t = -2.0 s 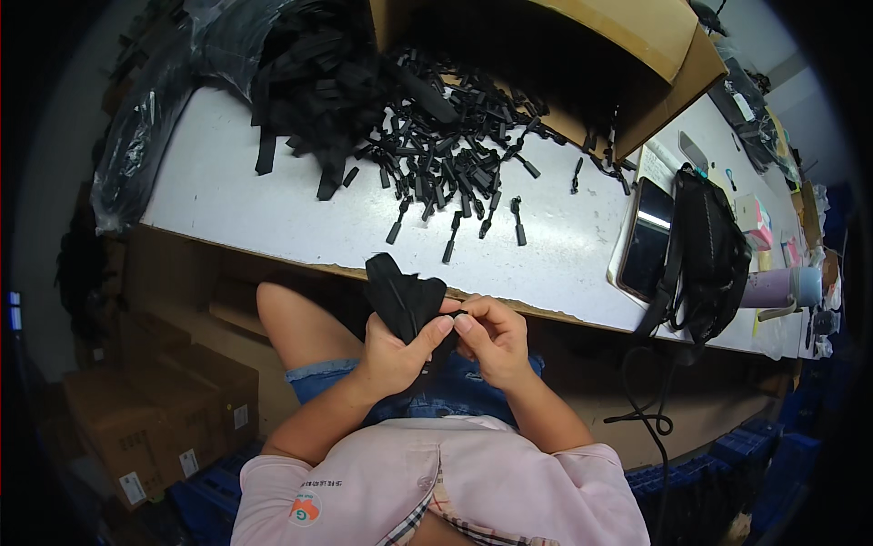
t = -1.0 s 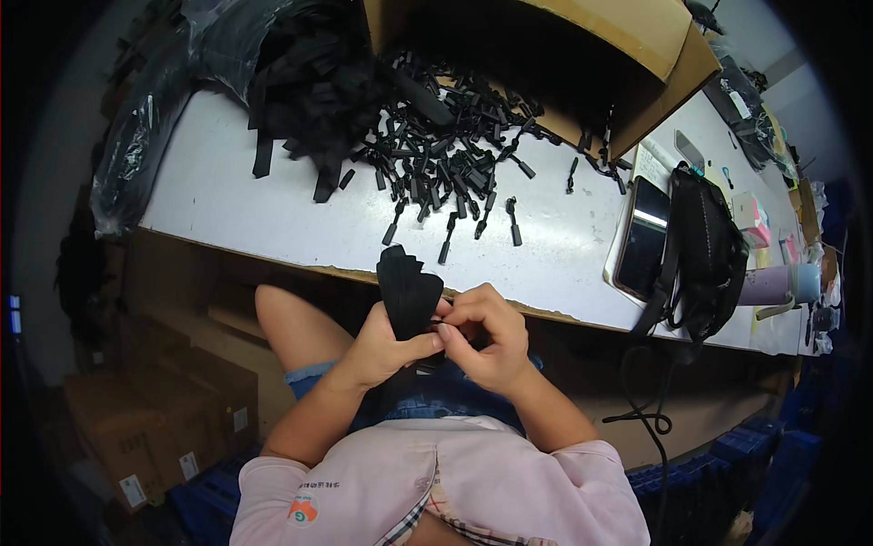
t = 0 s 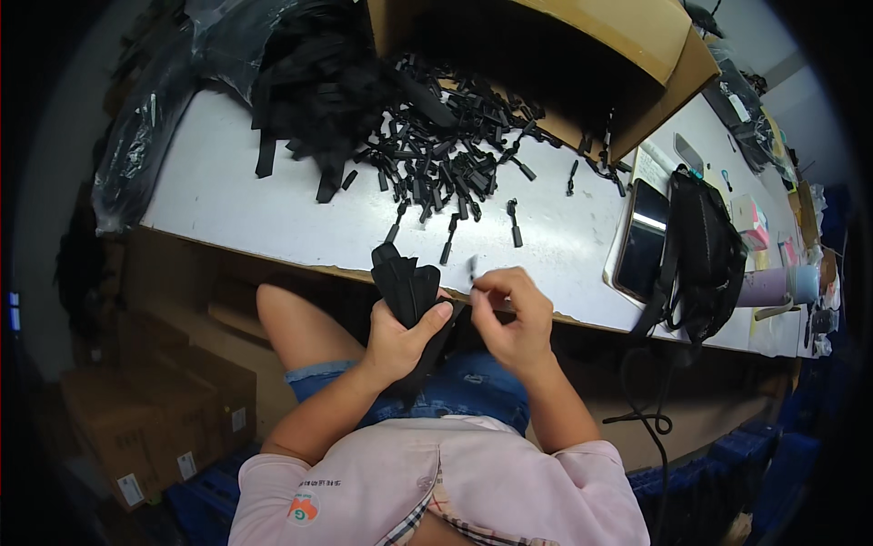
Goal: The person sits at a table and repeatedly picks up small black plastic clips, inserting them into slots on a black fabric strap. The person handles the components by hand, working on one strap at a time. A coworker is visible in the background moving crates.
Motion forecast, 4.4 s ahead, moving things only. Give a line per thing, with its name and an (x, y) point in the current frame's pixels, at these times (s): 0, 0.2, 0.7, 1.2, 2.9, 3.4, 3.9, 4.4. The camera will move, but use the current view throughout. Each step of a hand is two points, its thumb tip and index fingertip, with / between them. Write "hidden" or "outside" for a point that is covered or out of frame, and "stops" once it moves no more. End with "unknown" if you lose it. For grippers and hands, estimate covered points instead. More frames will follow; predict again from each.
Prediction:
bundle of black fabric straps: (408, 296) (415, 302) (403, 300) (404, 297) (398, 293) (400, 336) (397, 288) (409, 289)
small black plastic clip: (473, 272) (462, 293) (456, 307) (455, 311) (441, 312) (437, 348) (434, 295) hidden
small black plastic clip: (449, 240) (449, 240) (449, 240) (449, 240) (449, 240) (449, 240) (466, 246) (448, 293)
left hand: (445, 306)/(445, 302) (453, 313)/(454, 305) (447, 311)/(445, 291) (447, 313)/(452, 298) (444, 326)/(445, 312) (440, 318)/(437, 308) (423, 290)/(426, 284) (445, 300)/(445, 296)
right hand: (478, 292)/(481, 281) (474, 315)/(469, 302) (459, 315)/(464, 307) (460, 314)/(462, 313) (448, 314)/(450, 308) (444, 308)/(437, 314) (467, 222)/(471, 215) (459, 296)/(454, 285)

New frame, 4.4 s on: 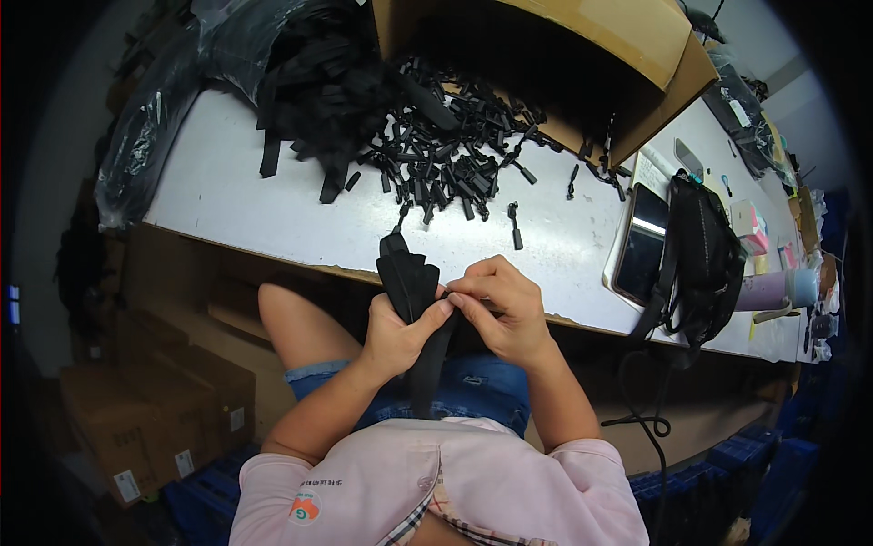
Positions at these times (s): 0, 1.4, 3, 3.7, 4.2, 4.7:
bundle of black fabric straps: (411, 289) (401, 291) (412, 310) (394, 284) (392, 279) (358, 270)
left hand: (446, 301)/(446, 297) (442, 302)/(445, 288) (447, 328)/(447, 321) (371, 264)/(426, 287) (413, 315)/(428, 294) (391, 294)/(396, 297)
right hand: (460, 297)/(455, 286) (452, 305)/(452, 303) (460, 324)/(466, 315) (423, 327)/(426, 288) (421, 291)/(424, 285) (391, 274)/(397, 263)

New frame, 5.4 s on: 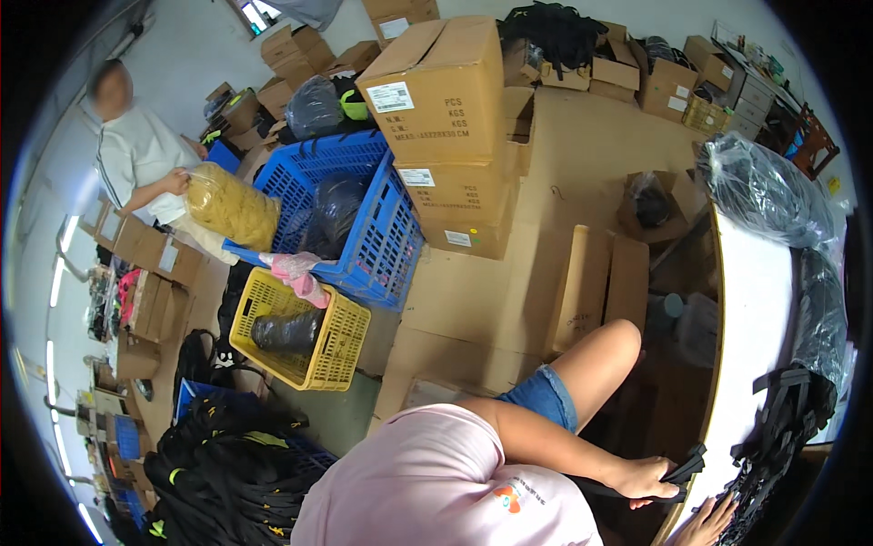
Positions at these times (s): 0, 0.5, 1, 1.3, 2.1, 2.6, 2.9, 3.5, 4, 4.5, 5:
bundle of black fabric straps: (678, 472) (675, 455) (443, 300) (438, 320) (619, 335) (674, 429) (679, 448) (409, 278) (333, 331) (321, 317) (331, 320)
left hand: (679, 490)/(662, 492) (679, 468)/(661, 475) (462, 277)/(457, 287) (448, 300)/(446, 305) (623, 361)/(620, 355) (678, 449)/(667, 445) (680, 464)/(666, 462) (432, 269)/(422, 273) (323, 293)/(325, 300) (306, 287)/(309, 291) (315, 291)/(316, 292)
right hand: (713, 499)/(735, 494) (717, 500)/(737, 494) (714, 505)/(733, 498) (717, 506)/(736, 499) (710, 512)/(732, 507) (694, 521)/(722, 517) (699, 521)/(709, 515) (697, 522)/(714, 519) outside outside outside

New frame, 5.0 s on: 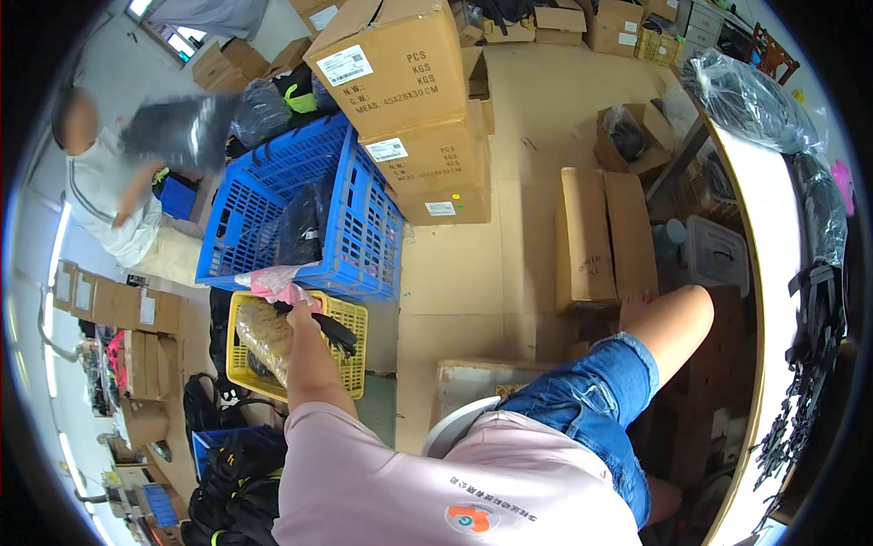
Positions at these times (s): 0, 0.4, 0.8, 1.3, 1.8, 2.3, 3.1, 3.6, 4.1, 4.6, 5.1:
bundle of black fabric straps: (327, 328) (330, 329) (333, 326) (332, 321) (338, 323) (334, 317) (314, 304) (487, 280) (562, 252) (518, 267) (570, 290)
pink patterned cloth: (277, 284) (277, 284) (277, 284) (271, 283) (273, 285) (270, 276) (287, 270) (489, 199) (605, 187) (617, 232) (617, 232)
left hand: (303, 300)/(304, 301) (313, 301)/(314, 300) (308, 301)/(310, 299) (307, 297)/(308, 296) (312, 298)/(313, 299) (306, 293)/(309, 295) (263, 264)/(263, 267) (512, 173)/(504, 171) (597, 211)/(588, 210) (545, 253)/(541, 253) (596, 277)/(585, 273)
right hand: outside (691, 545)/outside (691, 544)/outside (693, 544)/outside (697, 545)/outside outside outside unknown

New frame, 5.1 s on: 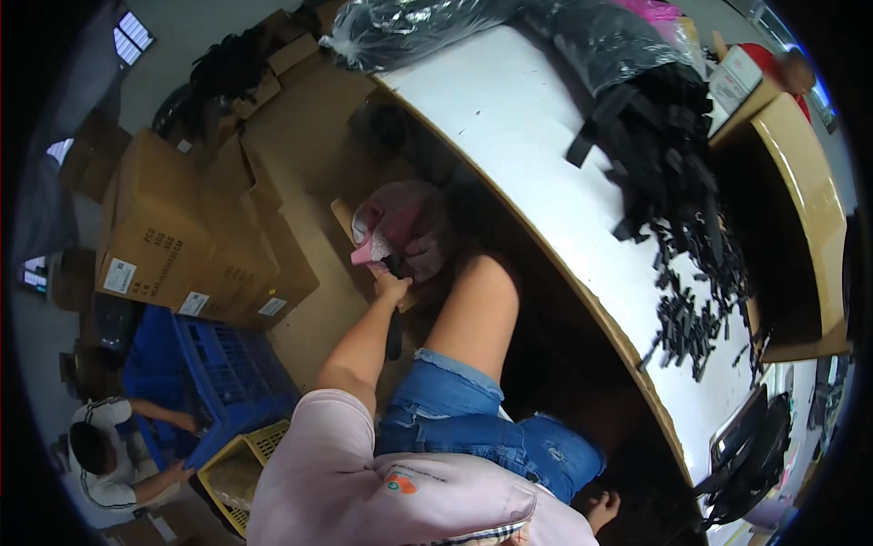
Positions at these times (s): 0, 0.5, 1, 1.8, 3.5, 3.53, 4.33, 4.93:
bundle of black fabric straps: (393, 307) hidden hidden (615, 383) hidden hidden (594, 495) (616, 388)
pink patterned cloth: (400, 228) (402, 221) (459, 267) (628, 415) (642, 352) (645, 348) (607, 509) (493, 517)
left hand: (407, 280)/(398, 283) (449, 252)/(426, 238) (416, 202)/(402, 198) (616, 408)/(642, 360) (578, 414)/(611, 367) (577, 410)/(609, 364) (584, 496)/(615, 488) (612, 399)/(622, 382)
right hand: (606, 493)/(612, 490) (589, 507)/(604, 500) (581, 511)/(596, 503) (616, 396)/(625, 375) (576, 465)/(612, 415) (578, 463)/(610, 421) (582, 498)/(585, 492) (488, 528)/(476, 527)

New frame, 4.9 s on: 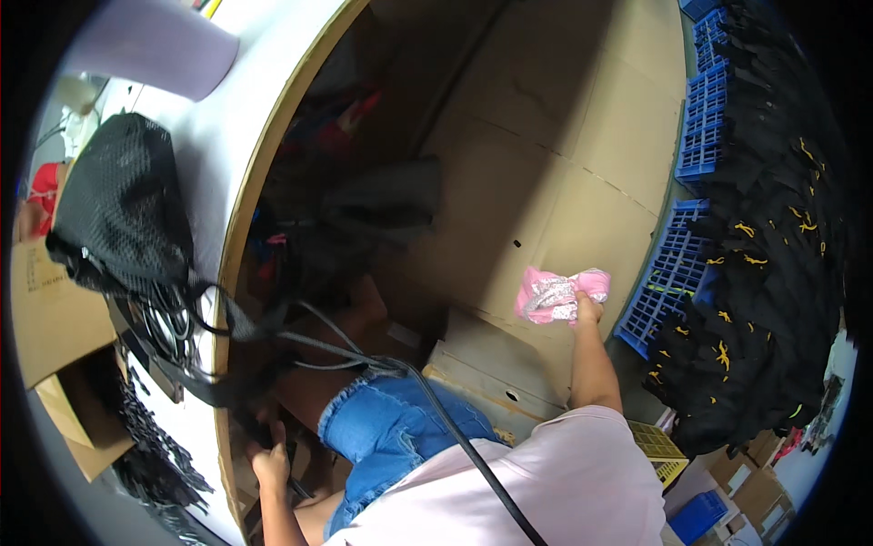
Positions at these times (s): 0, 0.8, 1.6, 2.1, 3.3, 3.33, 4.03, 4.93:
bundle of black fabric straps: (266, 437) (300, 446) (255, 518) (260, 506) (264, 526) (260, 521) (257, 517) (260, 528)
small black plastic clip: hidden hidden hidden (192, 445) (192, 445) (192, 445) (243, 502) (256, 508)
left hand: (278, 425)/(263, 414) (310, 438)/(302, 433) (248, 517)/(254, 499) (256, 505)/(259, 496) (259, 517)/(253, 514) (257, 516)/(255, 510) (255, 512)/(251, 508) (257, 520)/(249, 515)
right hand: (579, 290)/(585, 296) (403, 172)/(412, 153) (254, 498)/(230, 498) (240, 502)/(222, 495) (227, 489)/(224, 488) (209, 478)/(203, 478) (241, 504)/(231, 505) (258, 514)/(250, 513)

